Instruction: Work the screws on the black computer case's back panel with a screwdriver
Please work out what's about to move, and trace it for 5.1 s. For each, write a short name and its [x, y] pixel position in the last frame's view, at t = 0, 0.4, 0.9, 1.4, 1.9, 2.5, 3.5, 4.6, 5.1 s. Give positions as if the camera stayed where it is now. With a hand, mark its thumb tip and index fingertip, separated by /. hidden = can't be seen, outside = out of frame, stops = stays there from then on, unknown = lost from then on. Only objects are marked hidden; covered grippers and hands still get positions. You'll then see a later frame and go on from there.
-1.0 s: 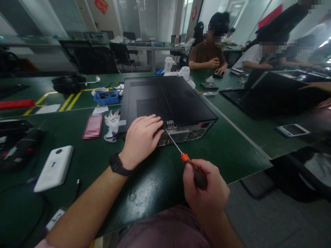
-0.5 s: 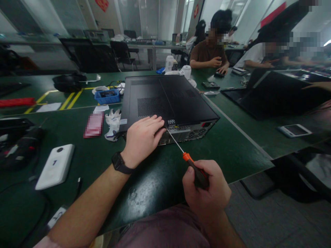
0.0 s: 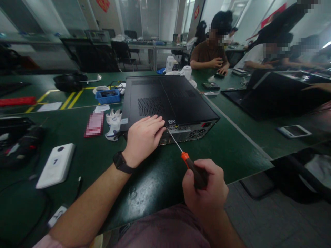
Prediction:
right hand: [191, 169]/[193, 164] [190, 170]/[195, 163] [194, 170]/[198, 162] [194, 171]/[198, 159] [191, 171]/[198, 160] [192, 172]/[200, 157] [192, 170]/[196, 161] stops

